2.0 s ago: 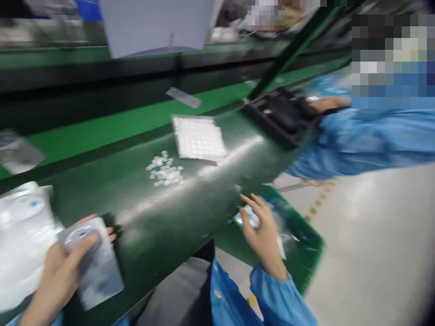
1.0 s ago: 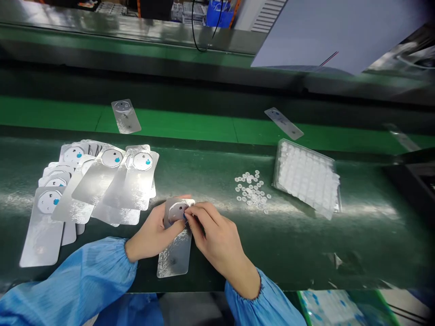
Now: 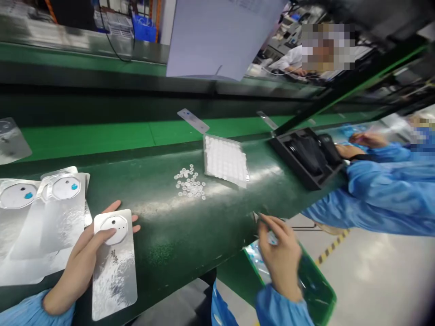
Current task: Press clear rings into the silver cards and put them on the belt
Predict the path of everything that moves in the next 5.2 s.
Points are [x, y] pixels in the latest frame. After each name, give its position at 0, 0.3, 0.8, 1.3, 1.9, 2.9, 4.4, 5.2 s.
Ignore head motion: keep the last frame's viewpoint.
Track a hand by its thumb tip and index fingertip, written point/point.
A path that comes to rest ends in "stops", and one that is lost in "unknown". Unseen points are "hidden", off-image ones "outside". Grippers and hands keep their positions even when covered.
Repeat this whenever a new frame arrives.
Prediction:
silver card: [113, 264] [114, 265] [118, 246] [125, 255] [123, 260] [121, 265] outside outside
silver card: [194, 120] [194, 120] [194, 120] [194, 120] [194, 120] [194, 120] [194, 120] [122, 170]
small clear ring: hidden [203, 205] [187, 283] [145, 242] [138, 243] [132, 238] hidden hidden
left hand: [117, 220]/[117, 204] [115, 221]/[116, 203] [122, 228]/[94, 199] [135, 243]/[140, 232] [137, 247]/[141, 239] [137, 250]/[105, 204] [21, 90]/[16, 91] [125, 155]/[117, 148]
right hand: [258, 224]/[254, 218] [202, 216]/[196, 209] [200, 296]/[186, 288] [144, 240]/[147, 254] [136, 243]/[142, 257] [132, 238]/[135, 243] [156, 226]/[153, 234] [170, 214]/[155, 201]

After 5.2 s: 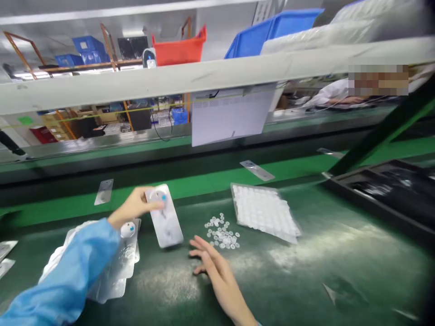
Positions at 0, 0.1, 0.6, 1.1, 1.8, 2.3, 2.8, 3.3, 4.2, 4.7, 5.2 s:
silver card: [165, 216] [169, 253] [163, 269] [160, 269] [157, 272] [155, 273] [154, 274] [165, 271] [167, 266] [165, 270] [160, 272]
small clear ring: hidden hidden hidden hidden hidden hidden hidden hidden outside [189, 275] [183, 273]
small blue film tab: [164, 197] [169, 230] [168, 252] [170, 255] [174, 259] [175, 262] hidden hidden hidden hidden hidden
left hand: [167, 205]/[163, 200] [171, 232]/[169, 232] [173, 254]/[174, 254] [176, 257]/[174, 272] [171, 254]/[177, 269] [170, 254]/[176, 270] [168, 250]/[178, 259] [175, 255]/[178, 253] [175, 257]/[173, 241] [180, 272]/[185, 261] [185, 278]/[186, 270]
right hand: [198, 255]/[189, 245] [182, 266]/[175, 270] [173, 290]/[172, 309] [185, 274]/[178, 265] [179, 262]/[174, 260] [180, 260]/[176, 262] [194, 254]/[194, 260] unknown

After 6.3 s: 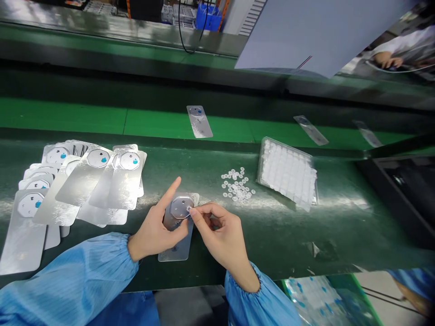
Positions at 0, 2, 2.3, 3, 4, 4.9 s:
silver card: [178, 227] [102, 101] stops
silver card: [199, 121] hidden [176, 101] [182, 235] [185, 234] [187, 238]
right hand: [192, 209]/[191, 217] [200, 212]/[191, 218] [210, 208]/[199, 206] [187, 243]/[193, 260] [200, 215]/[192, 211] [278, 236]/[278, 240]

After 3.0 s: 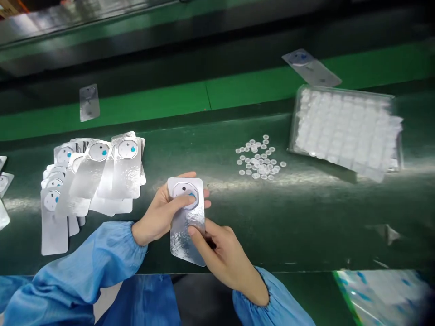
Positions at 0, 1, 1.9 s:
left hand: [197, 197]/[194, 174] [191, 189]/[201, 178] [192, 191]/[199, 177]
right hand: [190, 229]/[199, 247] [203, 200]/[195, 195] [314, 219]/[314, 224]

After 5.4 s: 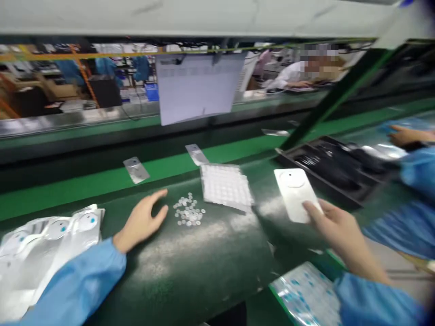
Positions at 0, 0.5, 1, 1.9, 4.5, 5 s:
silver card: [298, 194] [272, 189] stops
silver card: [136, 169] [134, 204] [131, 266] [128, 276] [278, 179] [276, 192]
silver card: [196, 154] [196, 154] [196, 154] [196, 154] [132, 168] [130, 203]
right hand: [295, 200]/[296, 206] [258, 211]/[267, 194] [132, 249]/[135, 266] [142, 253]/[140, 264] [283, 174]/[283, 188] [207, 204]/[207, 201]

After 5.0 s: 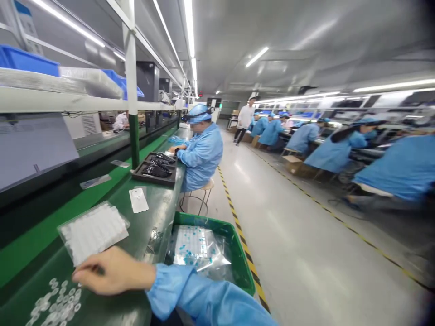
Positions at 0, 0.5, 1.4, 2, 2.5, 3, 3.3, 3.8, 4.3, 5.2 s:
right hand: [72, 285]/[73, 280] outside outside outside outside outside outside outside [109, 289]/[115, 283] outside

